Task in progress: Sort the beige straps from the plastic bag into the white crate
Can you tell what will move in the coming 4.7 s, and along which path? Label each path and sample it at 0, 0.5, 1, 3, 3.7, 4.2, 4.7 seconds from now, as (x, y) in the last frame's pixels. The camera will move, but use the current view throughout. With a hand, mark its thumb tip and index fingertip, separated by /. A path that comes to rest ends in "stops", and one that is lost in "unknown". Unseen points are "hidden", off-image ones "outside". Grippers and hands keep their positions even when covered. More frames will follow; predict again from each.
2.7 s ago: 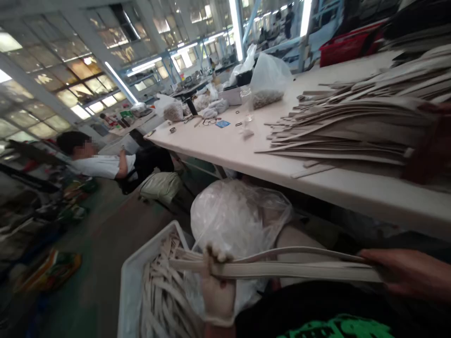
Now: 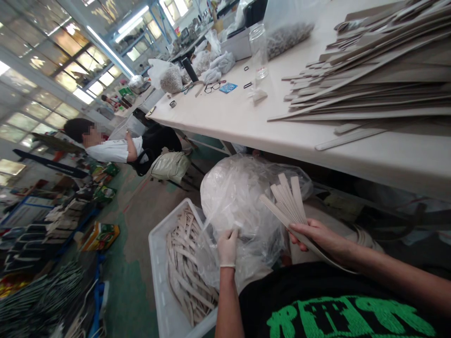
bundle of beige straps: (290, 212) (279, 221) (292, 236) (240, 259) (247, 248) (253, 241) (255, 236)
single beige strap: hidden hidden (277, 252) (223, 285) (233, 273) (238, 268) (245, 263)
large clear plastic bag: (243, 214) (236, 208) stops
left hand: (236, 230)/(238, 233) (262, 243)/(264, 246) (245, 228)/(245, 231) (215, 288)/(218, 274) (226, 275)/(227, 261) (233, 270)/(236, 256) (234, 265)/(238, 252)
right hand: (286, 224)/(291, 237) (279, 235)/(284, 247) (296, 268)/(307, 277) (242, 282)/(257, 281) (249, 275)/(268, 276) (253, 272)/(271, 274) (257, 265)/(275, 269)

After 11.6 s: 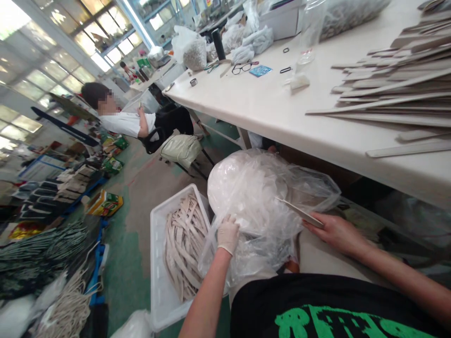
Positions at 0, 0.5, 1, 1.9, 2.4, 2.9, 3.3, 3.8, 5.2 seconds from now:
bundle of beige straps: (304, 215) (302, 215) (302, 215) (296, 213) (266, 227) (271, 215) (275, 210) (275, 212) (306, 223)
large clear plastic bag: (255, 208) (256, 213) (256, 211) (259, 218) (260, 212) stops
left hand: (239, 231)/(241, 229) (231, 233)/(234, 229) (243, 220)/(235, 219) (285, 268)/(287, 277) (301, 279)/(304, 287) (282, 244)/(285, 245) (288, 248)/(290, 248) (293, 257)/(293, 260) (265, 228)/(266, 231)
right hand: (304, 222)/(305, 225) (304, 222)/(304, 226) (304, 223)/(305, 225) (291, 230)/(295, 241) (274, 246)/(278, 245) (275, 236)/(279, 237) (276, 229)/(278, 231) (279, 230)/(281, 233) (296, 244)/(309, 254)

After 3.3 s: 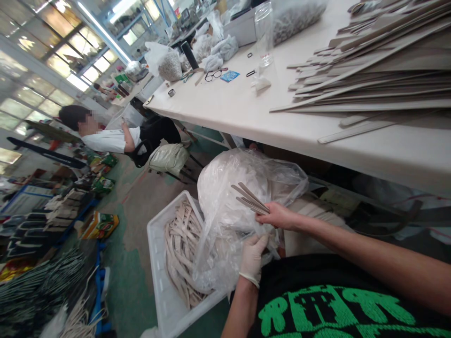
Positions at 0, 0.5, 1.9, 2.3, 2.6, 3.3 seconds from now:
bundle of beige straps: (255, 203) (255, 204) (279, 210) (286, 201) (276, 208) (275, 227)
left hand: (268, 235)/(273, 235) (275, 243)/(277, 246) (246, 221)/(249, 223) (243, 219)/(246, 223) (262, 230)/(266, 228) (246, 221)/(249, 223)
right hand: (258, 220)/(260, 222) (259, 220)/(262, 222) (271, 230)/(286, 237) (277, 220)/(281, 229) (272, 218)/(286, 242) (280, 234)/(291, 241)

